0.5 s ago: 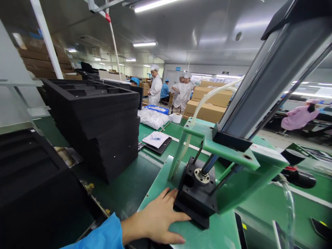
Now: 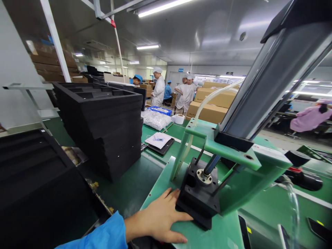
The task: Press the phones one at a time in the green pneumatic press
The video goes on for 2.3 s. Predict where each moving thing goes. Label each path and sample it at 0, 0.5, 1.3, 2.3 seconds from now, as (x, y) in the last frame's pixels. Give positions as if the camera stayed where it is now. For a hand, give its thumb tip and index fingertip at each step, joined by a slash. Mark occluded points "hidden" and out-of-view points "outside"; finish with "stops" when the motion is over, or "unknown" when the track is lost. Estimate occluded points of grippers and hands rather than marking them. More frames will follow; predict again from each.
left hand: outside/(198, 219) (187, 247)/(195, 219) (182, 233)/(193, 215) (183, 234)/(191, 217)

